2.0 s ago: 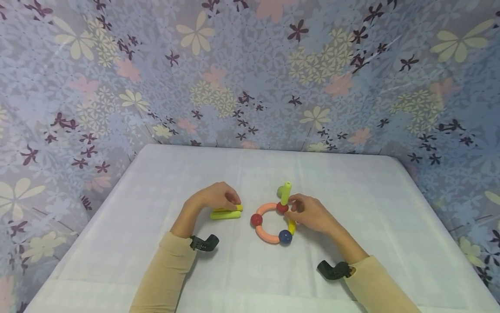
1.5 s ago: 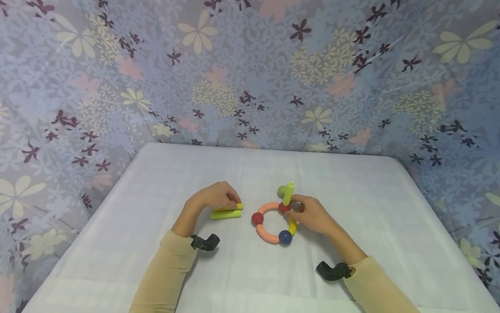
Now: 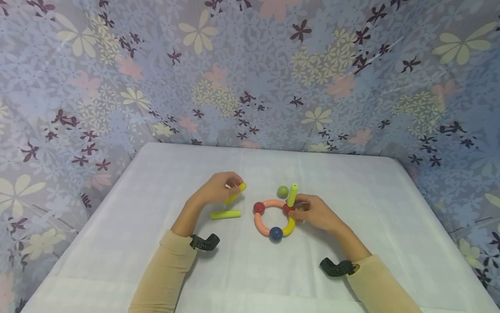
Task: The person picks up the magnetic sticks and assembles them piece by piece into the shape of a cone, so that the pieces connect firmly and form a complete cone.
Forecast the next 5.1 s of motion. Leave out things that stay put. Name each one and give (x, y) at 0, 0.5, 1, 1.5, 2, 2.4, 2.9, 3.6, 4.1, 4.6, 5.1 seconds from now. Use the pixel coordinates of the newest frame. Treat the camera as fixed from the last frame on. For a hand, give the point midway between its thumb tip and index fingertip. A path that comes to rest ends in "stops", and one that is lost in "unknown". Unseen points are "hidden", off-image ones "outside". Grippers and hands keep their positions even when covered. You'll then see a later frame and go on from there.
yellow magnetic stick: (235, 194) (246, 188) (257, 193) (258, 194) (259, 193) (262, 190) (264, 186) stops
lime green magnetic stick: (226, 215) (226, 215) (226, 215) (226, 215) (226, 215) (226, 215) (226, 215) (227, 213) (236, 209) (254, 204) (263, 210)
left hand: (248, 187) (254, 181) (263, 186) (264, 187) (261, 189) (254, 192) (244, 208) (245, 211) (252, 203) (261, 196) (269, 202)

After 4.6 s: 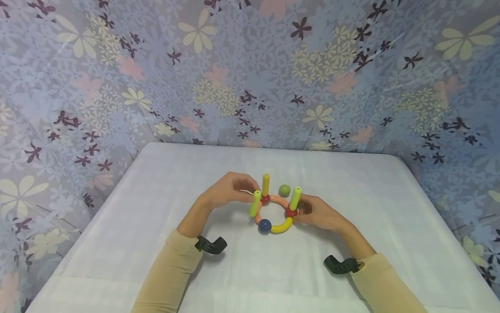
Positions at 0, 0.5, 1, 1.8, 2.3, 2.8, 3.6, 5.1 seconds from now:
lime green magnetic stick: (255, 203) (264, 209) stops
green magnetic ball: (284, 190) (284, 190) (284, 190) (284, 190) (284, 190) (284, 190) (285, 191) (283, 173)
left hand: (262, 195) (270, 201) (270, 206) (267, 178) (273, 182) (274, 185) (275, 186) (278, 187)
right hand: (296, 212) (295, 212) (295, 212) (296, 212) (296, 212) (298, 211) (291, 189) (289, 174)

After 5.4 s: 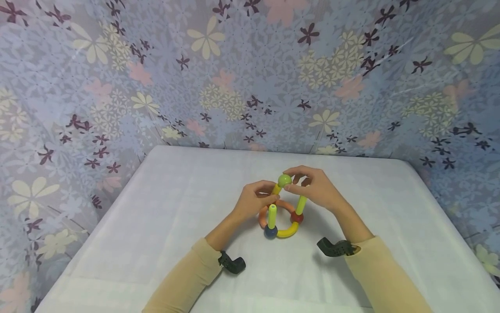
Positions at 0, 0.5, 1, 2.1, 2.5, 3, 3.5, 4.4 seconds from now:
left hand: (284, 191) (285, 192) (284, 192) (286, 193) (287, 195) (286, 195) (274, 185) (282, 212)
right hand: (290, 180) (292, 182) (306, 198) (297, 200) stops

